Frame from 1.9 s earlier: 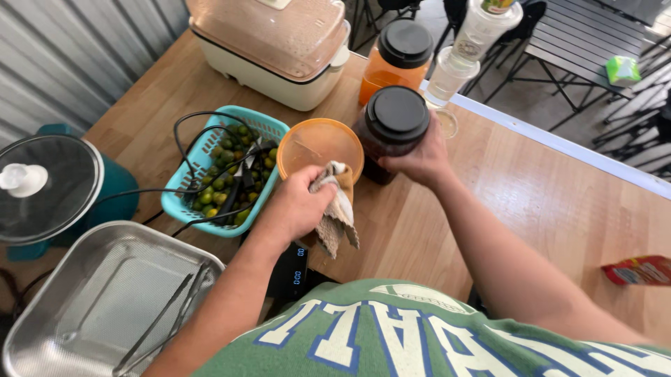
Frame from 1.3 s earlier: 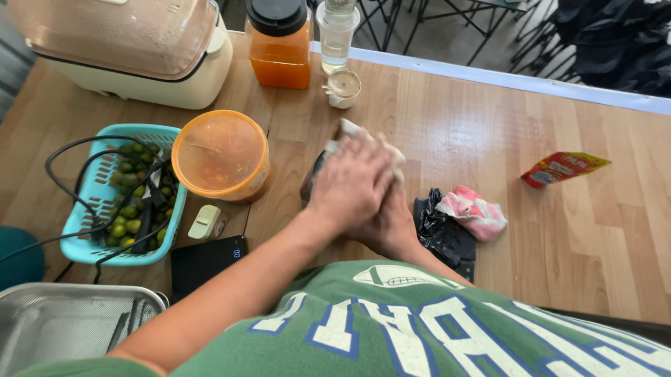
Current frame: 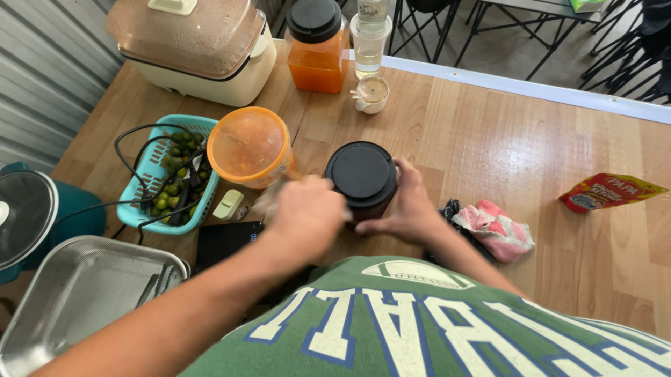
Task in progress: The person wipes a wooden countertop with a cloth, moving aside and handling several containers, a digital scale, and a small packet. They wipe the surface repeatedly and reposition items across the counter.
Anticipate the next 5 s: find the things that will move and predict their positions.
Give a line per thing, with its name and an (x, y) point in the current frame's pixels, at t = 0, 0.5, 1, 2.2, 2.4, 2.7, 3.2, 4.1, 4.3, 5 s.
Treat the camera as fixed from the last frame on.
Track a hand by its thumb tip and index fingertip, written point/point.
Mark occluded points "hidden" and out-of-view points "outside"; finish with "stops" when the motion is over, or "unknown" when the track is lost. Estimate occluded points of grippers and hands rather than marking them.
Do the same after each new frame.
dark purple jar with black lid: (361, 184) (341, 184) (334, 195) (340, 179) (344, 189) (340, 185) (321, 222) (489, 341) outside outside
brown and white striped cloth: (270, 199) (281, 158) (363, 151) (323, 162) (327, 174) (347, 152) (366, 184) (450, 250) (554, 370) outside
left hand: (330, 213)/(328, 210) (276, 150)/(278, 153) (360, 154)/(368, 146) (324, 164)/(339, 168) (322, 170)/(337, 164) (352, 151)/(358, 160) (367, 187)/(384, 189) (449, 257)/(465, 258) outside outside
right hand: (365, 215)/(397, 158) (363, 154)/(375, 143) (342, 186)/(363, 149) (333, 207)/(357, 130) (358, 217)/(335, 141) (316, 192)/(385, 151) (325, 263)/(311, 183) (455, 364)/(536, 283) outside outside

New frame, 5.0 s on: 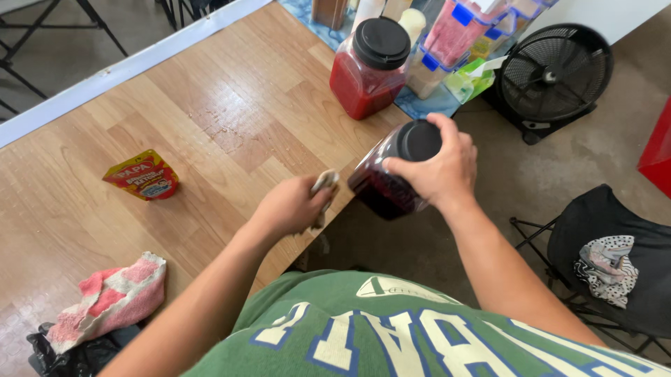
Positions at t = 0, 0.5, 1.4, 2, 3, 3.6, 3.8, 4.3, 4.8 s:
dark purple jar with black lid: (398, 171) (414, 98) (384, 96) stops
brown and white striped cloth: (325, 195) (381, 114) (285, 248) outside outside outside outside outside outside
left hand: (335, 187)/(323, 208) (387, 111)/(357, 93) (265, 236)/(280, 233) outside outside outside outside outside outside
right hand: (388, 169)/(431, 120) (412, 75)/(456, 36) (296, 245)/(289, 236) (73, 340)/(85, 340) outside outside outside outside outside

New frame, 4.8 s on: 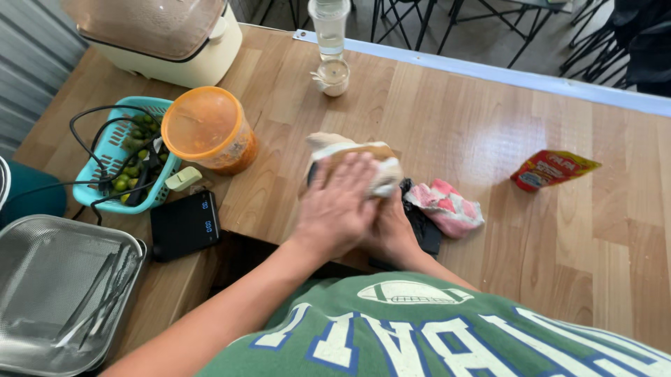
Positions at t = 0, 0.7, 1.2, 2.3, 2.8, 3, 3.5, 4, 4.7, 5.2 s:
orange syrup jar with black lid: (315, 176) (333, 181) (340, 193) (370, 201) (488, 213) (534, 258) (586, 308) (645, 305) stops
brown and white striped cloth: (359, 162) (376, 154) (279, 231) (324, 169) (419, 201) (475, 273) (496, 307) (268, 224) (207, 192) (172, 172)
round tub with orange lid: (209, 130) (209, 130) (209, 130) (209, 130) (209, 130) (209, 130) (209, 130) (209, 130) (216, 116) (183, 101)
left hand: (372, 200)/(368, 159) (406, 204)/(397, 174) (270, 210)/(269, 213) (323, 155)/(352, 153) (422, 263)/(442, 238) (466, 285)/(482, 266) (506, 277)/(493, 263) (243, 193)/(249, 188) (170, 187)/(181, 179) (142, 161)/(151, 156)
right hand: (345, 235)/(373, 171) (356, 229)/(382, 184) (338, 247)/(395, 178) (337, 194)/(372, 140) (483, 216)/(553, 203) (561, 274)/(662, 269) (648, 321)/outside (435, 223)/(448, 200) (237, 125)/(253, 133) (205, 107)/(220, 118)

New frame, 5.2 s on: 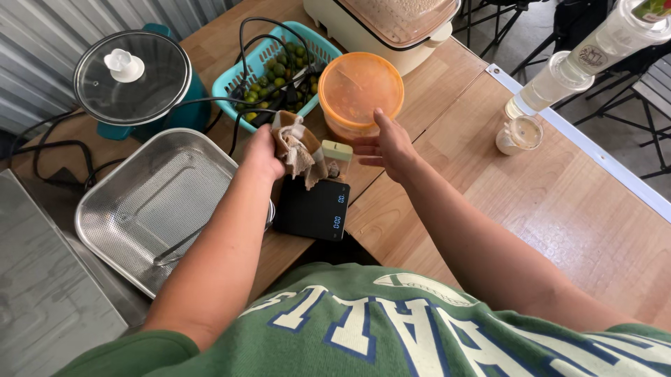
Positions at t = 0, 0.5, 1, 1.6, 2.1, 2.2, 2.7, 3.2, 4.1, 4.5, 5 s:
brown and white striped cloth: (298, 149) (309, 199) (324, 260) (321, 239) (389, 215) (427, 213) outside outside (557, 345) (387, 174) outside
pink and white cloth: (579, 333) (579, 333) (579, 333) (579, 333) (579, 333) (579, 333) (579, 333) (579, 333) (579, 333) (594, 327) (574, 325)
toothpick holder with pale green lid: (335, 158) (338, 147) (351, 78) (371, 69) (371, 69) (371, 69) (371, 69) (371, 69) (371, 69) (371, 69) hidden
black digital scale with blue display: (312, 208) (314, 194) (304, 201) (316, 169) (316, 163) stops
crumpled black glove: outside outside outside outside outside outside (513, 359) (492, 279) (453, 226) stops
left hand: (277, 125)/(286, 124) (349, 227)/(326, 185) (330, 238)/(313, 235) (315, 204)/(294, 188) (387, 186)/(381, 172) (424, 189)/(417, 174) (579, 338)/(571, 306) (494, 285)/(488, 271) (517, 312)/(514, 289) (374, 162)/(357, 146) outside
right hand: (378, 114)/(375, 122) (336, 153)/(360, 142) (350, 101)/(369, 76) (338, 194)/(336, 189) (476, 269)/(472, 264) (529, 313)/(526, 310) outside outside (568, 317)/(534, 303) (572, 318)/(582, 322) outside/(571, 359)

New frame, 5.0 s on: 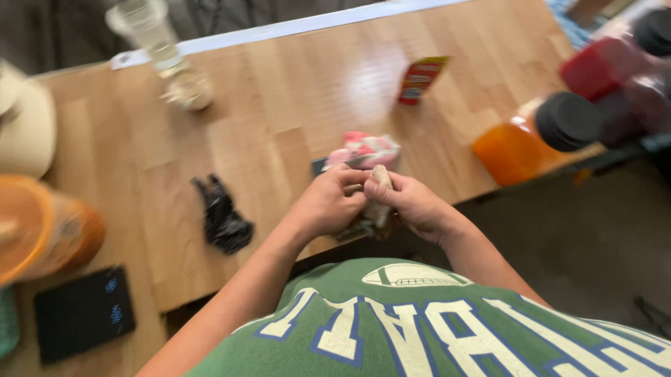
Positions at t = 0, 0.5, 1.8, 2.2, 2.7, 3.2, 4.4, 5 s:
brown and white striped cloth: (377, 201) outside outside outside outside hidden hidden hidden
pink and white cloth: (363, 151) (363, 151) (363, 151) (363, 151) (363, 151) (363, 151) (261, 110) (130, 138)
crumpled black glove: (222, 217) (222, 217) (222, 217) (222, 217) (222, 217) (222, 217) (222, 217) (196, 186)
left hand: (363, 194)/(376, 181) (614, 256)/(603, 250) outside outside outside (544, 301)/(545, 300) (248, 122)/(251, 126) (162, 149)/(140, 132)
right hand: (371, 184)/(359, 184) (638, 313)/(626, 267) outside outside outside (583, 236)/(557, 236) (333, 137)/(332, 142) (213, 200)/(190, 176)

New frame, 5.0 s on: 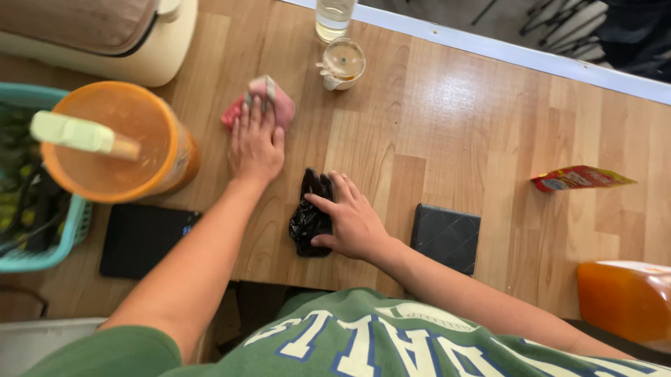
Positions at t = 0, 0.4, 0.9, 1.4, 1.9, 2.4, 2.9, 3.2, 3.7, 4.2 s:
pink and white cloth: (260, 105) (267, 11) (263, 288) (351, 176) (453, 182) (279, 79) (288, 233) outside (284, 277) (247, 215)
crumpled black glove: (310, 217) (327, 205) (354, 200) (456, 246) (498, 291) (492, 289) (451, 259) (426, 240) (385, 210) (307, 149)
dark grey flat pocket scale: (446, 241) (446, 241) (446, 241) (446, 241) (446, 241) (446, 241) (485, 294) (424, 283) (366, 268) (366, 268)
small lidded plastic cup: (342, 64) (342, 64) (342, 64) (342, 64) (342, 64) (342, 64) (342, 64) (342, 64) (342, 64) (285, 108)
left hand: (281, 129)/(269, 96) (279, 19)/(280, 1) (255, 287)/(263, 287) (350, 206)/(340, 182) (442, 203)/(448, 176) (299, 121)/(291, 108) (305, 253)/(287, 228) (218, 374)/outside (269, 278)/(271, 276) (231, 211)/(236, 216)
right hand: (316, 239)/(308, 196) (338, 207)/(346, 198) (369, 203)/(376, 195) (463, 231)/(459, 228) (480, 285)/(495, 289) (473, 286)/(494, 286) (440, 291)/(498, 277) (406, 310)/(454, 269) (373, 168)/(386, 178) (285, 131)/(304, 91)

